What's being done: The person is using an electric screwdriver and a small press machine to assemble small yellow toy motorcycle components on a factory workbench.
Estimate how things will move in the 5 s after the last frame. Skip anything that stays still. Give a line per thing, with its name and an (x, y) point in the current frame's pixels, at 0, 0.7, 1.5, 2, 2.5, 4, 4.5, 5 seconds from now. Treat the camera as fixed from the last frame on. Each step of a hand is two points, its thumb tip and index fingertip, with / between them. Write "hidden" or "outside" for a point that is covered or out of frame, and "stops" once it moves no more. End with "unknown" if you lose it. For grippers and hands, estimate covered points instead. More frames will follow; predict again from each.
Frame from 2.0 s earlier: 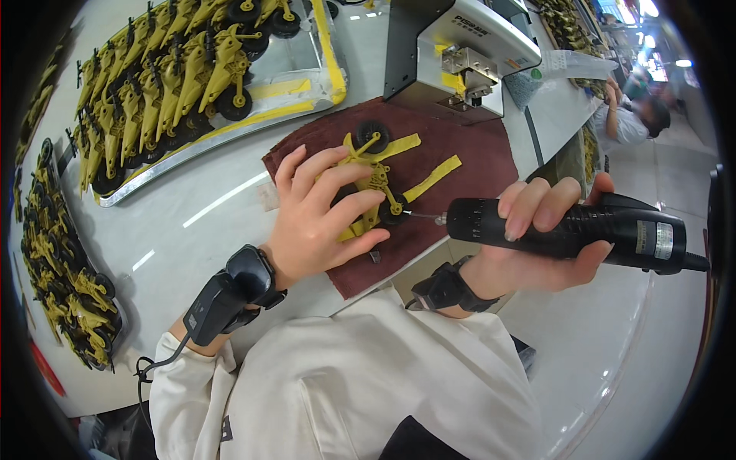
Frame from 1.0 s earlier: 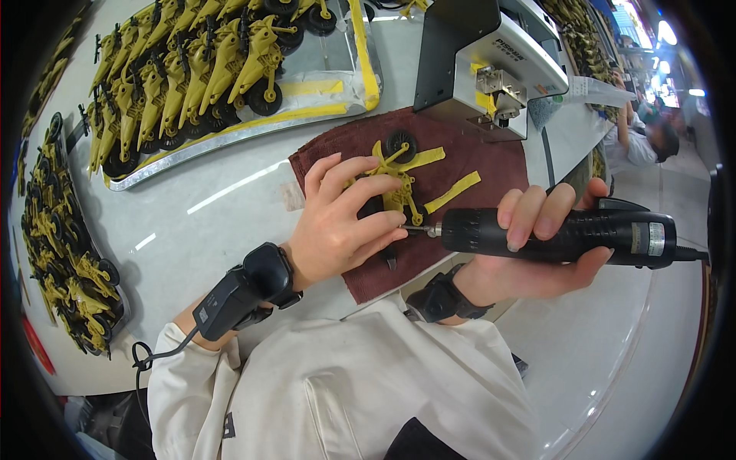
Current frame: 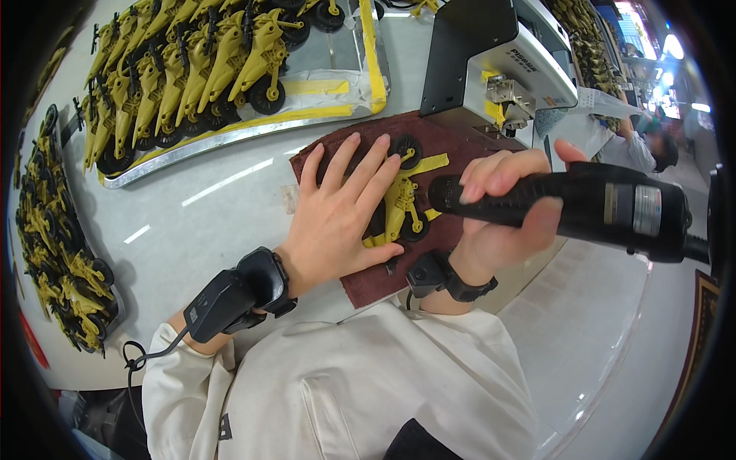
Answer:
black electric screwdriver: (563, 207) (618, 193) (566, 219) (587, 228) (632, 147) (586, 180) (633, 136) (567, 283)
right hand: (559, 208)/(557, 134) (666, 204)/(665, 154) (539, 223)/(568, 120) (542, 230)/(573, 138) (637, 117)/(626, 101) (572, 164)/(589, 109) (624, 96)/(635, 91) (561, 312)/(599, 219)

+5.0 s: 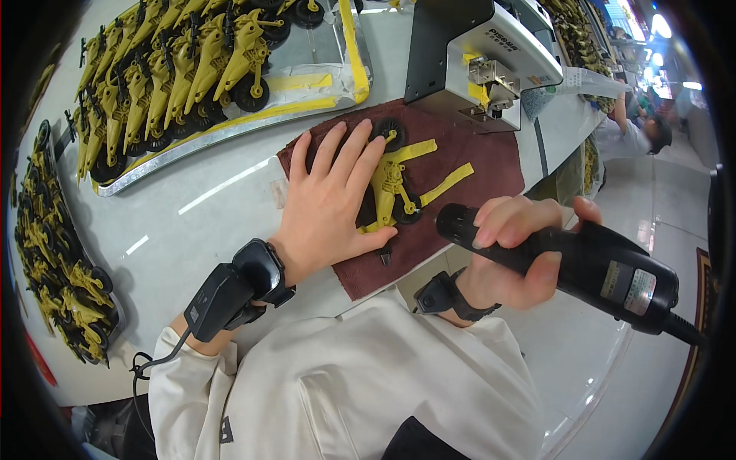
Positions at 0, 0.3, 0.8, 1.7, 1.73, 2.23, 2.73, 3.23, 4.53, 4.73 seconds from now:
black electric screwdriver: (563, 259) (552, 242) (548, 231) (600, 219) (589, 243) (531, 270) (526, 275) (542, 164) (549, 187) (543, 175)
yellow toy motorcycle: (386, 184) (386, 183) (385, 184) (382, 184) (384, 185) (383, 188) (393, 186) (74, 248) hidden hidden
right hand: (559, 288)/(592, 192) (535, 241)/(568, 170) (510, 228)/(552, 170) (578, 226)/(620, 146) (566, 260)/(616, 161) (489, 344)/(545, 209) (498, 296)/(518, 212) (547, 142)/(551, 122) (549, 168)/(563, 143) (541, 162)/(553, 137)

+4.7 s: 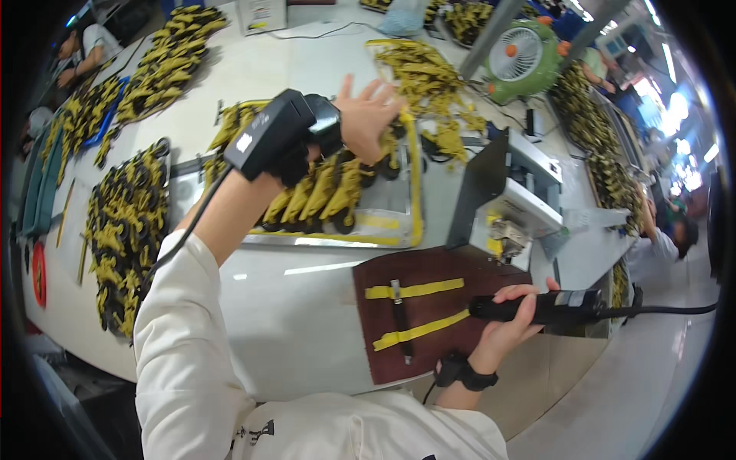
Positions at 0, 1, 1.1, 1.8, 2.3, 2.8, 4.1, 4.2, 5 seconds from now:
black electric screwdriver: (538, 307) (587, 281) (563, 320) (527, 302) (571, 313) (563, 302) (574, 293) (570, 302) (526, 249)
yellow toy motorcycle: (374, 124) (422, 304) (424, 305) stops
left hand: (362, 148)/(403, 93) (413, 332)/(424, 272) (415, 333)/(425, 272) (415, 339)/(427, 275) (413, 339)/(427, 275) (417, 341)/(425, 272) (418, 342)/(427, 274) stops
right hand: (534, 297)/(553, 277) (615, 313)/(590, 234) (595, 368)/(584, 261) (557, 351)/(527, 251) (598, 382)/(606, 274) (604, 350)/(581, 245) (610, 331)/(590, 234) (600, 361)/(588, 248) (557, 286)/(510, 217)

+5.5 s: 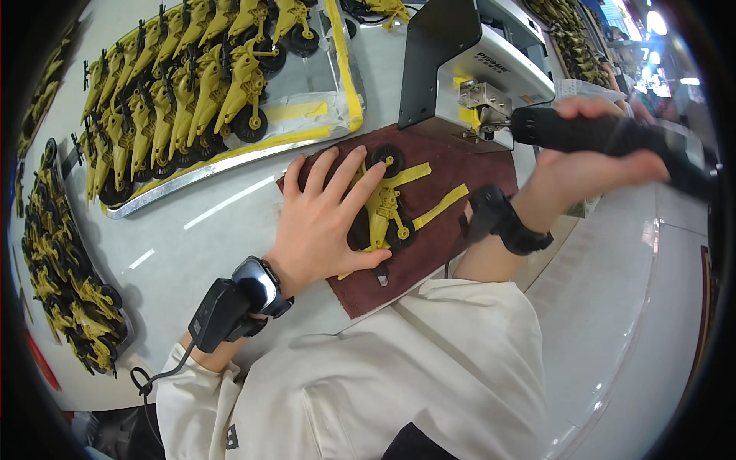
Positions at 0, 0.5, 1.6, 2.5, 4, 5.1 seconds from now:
black electric screwdriver: (615, 138) (546, 295) (604, 120) (477, 319) (538, 218) (548, 223)
yellow toy motorcycle: (292, 18) (292, 18) (292, 18) hidden (295, 24) (384, 214)
left hand: (379, 251)/(379, 167) (375, 249)/(379, 163) (380, 254)/(379, 166) (371, 244)/(363, 160) (291, 49)/outside (376, 253)/(376, 176)
right hand: (668, 188)/(622, 91) (554, 378)/(579, 226) (667, 158)/(619, 77) (454, 393)/(442, 251) (574, 242)/(551, 177) (585, 294)/(558, 149)

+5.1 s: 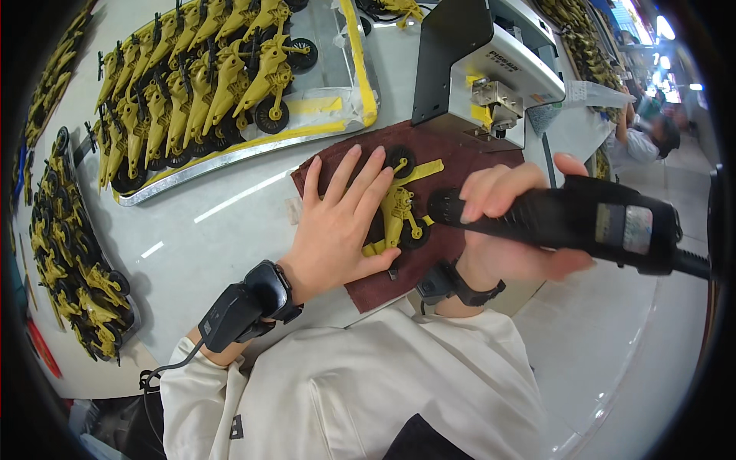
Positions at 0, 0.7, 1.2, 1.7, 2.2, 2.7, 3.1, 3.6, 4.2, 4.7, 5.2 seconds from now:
black electric screwdriver: (558, 219) (624, 170) (559, 199) (531, 203) (618, 130) (564, 155) (545, 142) (543, 119) (621, 135) (553, 282) (541, 266)
right hand: (594, 291)/(567, 146) (669, 218)/(643, 121) (602, 297)/(567, 121) (540, 296)/(506, 135) (666, 152)/(624, 90) (621, 211)/(559, 87) (600, 178)/(534, 84) (547, 157)/(482, 66) (658, 143)/(609, 81) (555, 367)/(577, 218) (532, 333)/(547, 215)

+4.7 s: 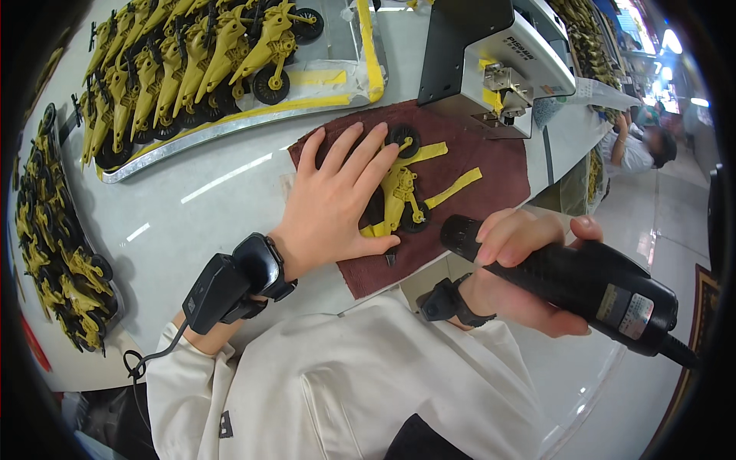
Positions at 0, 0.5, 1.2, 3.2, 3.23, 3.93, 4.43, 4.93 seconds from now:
black electric screwdriver: (563, 274) (551, 257) (627, 133) (551, 188) (547, 187) (633, 118) (578, 242) (558, 200)
yellow toy motorcycle: (270, 46) (270, 46) (270, 46) (270, 46) (270, 46) (395, 181) (398, 199) (399, 200)
right hand: (562, 360)/(590, 211) (539, 325)/(559, 205) (668, 154)/(622, 88) (576, 196)/(561, 149) (577, 189)/(561, 145) (647, 123)/(620, 78) (600, 320)/(608, 169) (581, 269)/(557, 136)

